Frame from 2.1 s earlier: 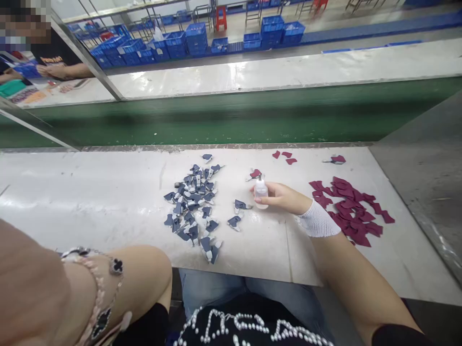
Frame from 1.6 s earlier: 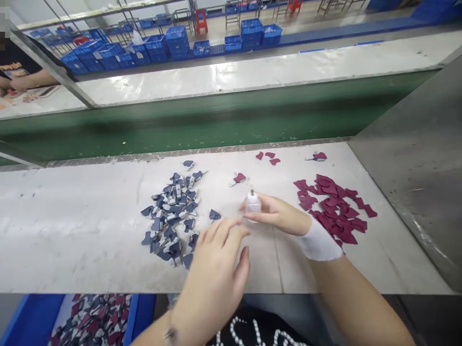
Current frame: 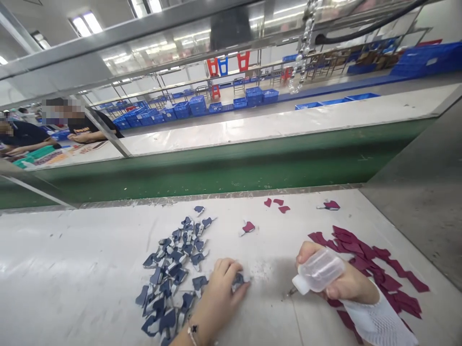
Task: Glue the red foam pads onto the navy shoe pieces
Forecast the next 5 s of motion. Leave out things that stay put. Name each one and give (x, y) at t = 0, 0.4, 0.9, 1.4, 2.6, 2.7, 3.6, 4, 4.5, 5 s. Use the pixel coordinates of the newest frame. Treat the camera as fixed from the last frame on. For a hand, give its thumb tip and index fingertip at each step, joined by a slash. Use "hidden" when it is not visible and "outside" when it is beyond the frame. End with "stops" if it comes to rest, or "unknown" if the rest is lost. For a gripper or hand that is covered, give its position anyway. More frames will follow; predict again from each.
clear glue bottle: (318, 271) (334, 274) (323, 293) (324, 297) (313, 301) (311, 294) (314, 301) (323, 304) (326, 301) (327, 293)
navy and grey shoe piece: (238, 280) (252, 272) (253, 265) (257, 269) (257, 267) (257, 267) (258, 267) (257, 265) (256, 266) (259, 270)
left hand: (242, 283)/(245, 276) (260, 262)/(249, 261) (279, 301)/(268, 264) (285, 308)/(276, 276) (283, 306)/(273, 275) (282, 304)/(272, 275) (283, 305)/(273, 278) (278, 298)/(267, 274) (275, 301)/(266, 274) (279, 312)/(272, 260)
right hand: (329, 298)/(301, 266) (336, 295)/(310, 274) (294, 298)/(292, 276) (282, 292)/(287, 276) (278, 291)/(283, 283) (277, 289)/(282, 279) (278, 296)/(285, 286) (283, 299)/(290, 290) (285, 289)/(292, 287) (286, 286)/(297, 283)

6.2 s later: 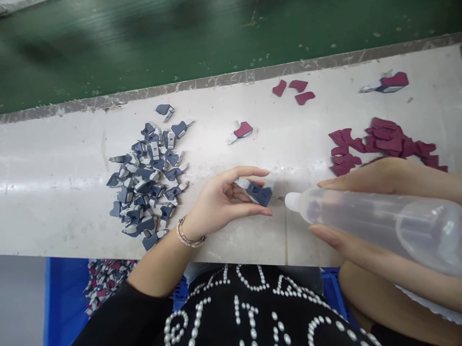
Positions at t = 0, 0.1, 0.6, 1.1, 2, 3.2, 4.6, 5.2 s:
clear glue bottle: (379, 224) (376, 229) (353, 230) (406, 186) (274, 158) stops
navy and grey shoe piece: (258, 193) (259, 193) (262, 200) (252, 194) (269, 208) (266, 203) (270, 203) (264, 193)
red foam pad: hidden hidden hidden hidden hidden (340, 136) (334, 132) (305, 187)
left hand: (272, 217)/(270, 175) (273, 217)/(269, 180) (278, 227)/(275, 186) (269, 224)/(257, 184) (282, 230)/(273, 203) (276, 225)/(267, 198) (278, 218)/(273, 198) (276, 208)/(265, 189)
right hand: (315, 232)/(327, 211) (308, 239)/(320, 221) (295, 241)/(307, 220) (381, 205)/(378, 156) (310, 168)/(320, 157) (339, 182)/(349, 182) (327, 139)/(337, 137) (309, 196)/(291, 194)

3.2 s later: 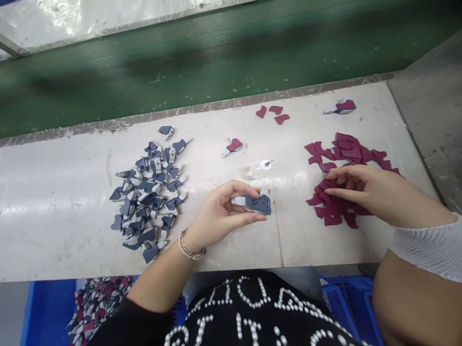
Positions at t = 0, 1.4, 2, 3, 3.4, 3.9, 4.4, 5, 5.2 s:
navy and grey shoe piece: (256, 204) (260, 205) (255, 197) (256, 190) (257, 189) (257, 190) (256, 190) (262, 200) (260, 199)
red foam pad: (314, 148) (309, 145) (284, 187) (260, 197) (262, 192) (261, 191) (259, 190) (266, 202) (264, 202)
left hand: (266, 221)/(257, 199) (268, 218)/(264, 201) (265, 209)/(256, 193) (256, 200)/(254, 190) (261, 203)/(256, 189) (261, 203)/(257, 188) (261, 202)/(257, 189) (262, 212)/(263, 196) (261, 211)/(262, 195)
right hand: (319, 186)/(327, 185) (305, 150)/(313, 149) (290, 195)/(277, 196) (265, 193)/(271, 199) (264, 188)/(272, 193) (267, 186)/(273, 194) (264, 185)/(271, 191) (263, 188)/(272, 206) (261, 186)/(269, 205)

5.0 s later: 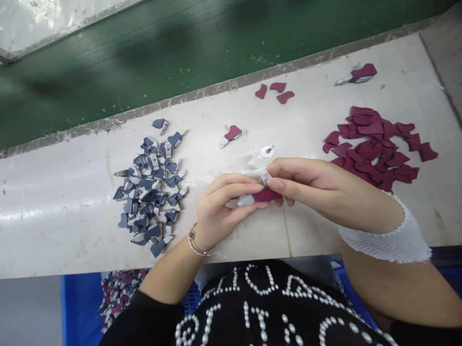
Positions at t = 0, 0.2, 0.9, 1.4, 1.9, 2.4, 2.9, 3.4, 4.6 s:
clear glue bottle: (261, 155) (261, 155) (261, 155) (261, 155) (261, 155) (261, 155) (274, 149) (393, 160) (304, 177)
navy and grey shoe piece: (261, 193) (260, 192) (257, 184) (270, 199) (271, 201) (253, 199) (235, 155) stops
red foam pad: (266, 195) (264, 195) (259, 188) (257, 195) (255, 200) (254, 205) (236, 153) stops
navy and grey shoe piece: (175, 139) (175, 139) (175, 139) (175, 139) (175, 139) (175, 139) (205, 155) (253, 181) (260, 195)
left hand: (264, 204)/(263, 188) (264, 204)/(263, 186) (260, 201)/(255, 179) (272, 212)/(266, 199) (272, 211)/(265, 203) (265, 210)/(245, 206) (183, 140)/(183, 133) (247, 182)/(255, 179) (271, 211)/(267, 191)
right hand: (263, 180)/(275, 198) (261, 177)/(272, 197) (269, 188)/(254, 180) (278, 204)/(264, 205) (269, 209)/(265, 204) (270, 199)/(266, 196) (257, 159)/(260, 154) (367, 173)/(336, 147) (295, 194)/(304, 188)

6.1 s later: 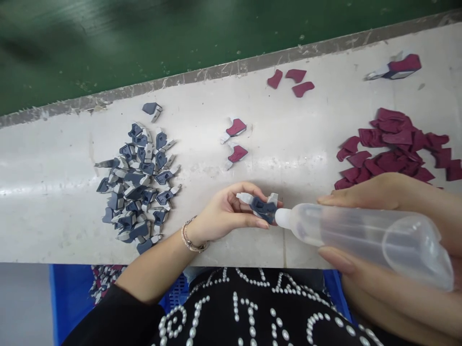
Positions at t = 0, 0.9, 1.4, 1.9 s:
clear glue bottle: (365, 238) (379, 225) (373, 225) (396, 179)
left hand: (272, 227)/(263, 201) (266, 229)/(260, 204) (272, 236)/(268, 211) (262, 232)/(254, 205)
right hand: (339, 244)/(340, 241) (330, 230)/(340, 221) (326, 242)/(334, 220) (360, 203)/(381, 150)

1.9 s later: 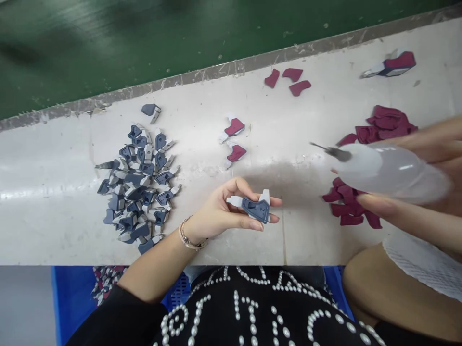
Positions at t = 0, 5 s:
clear glue bottle: (390, 173) (315, 159)
left hand: (262, 230)/(254, 203) (261, 235)/(261, 209)
right hand: (356, 198)/(376, 146) (294, 169)/(285, 144)

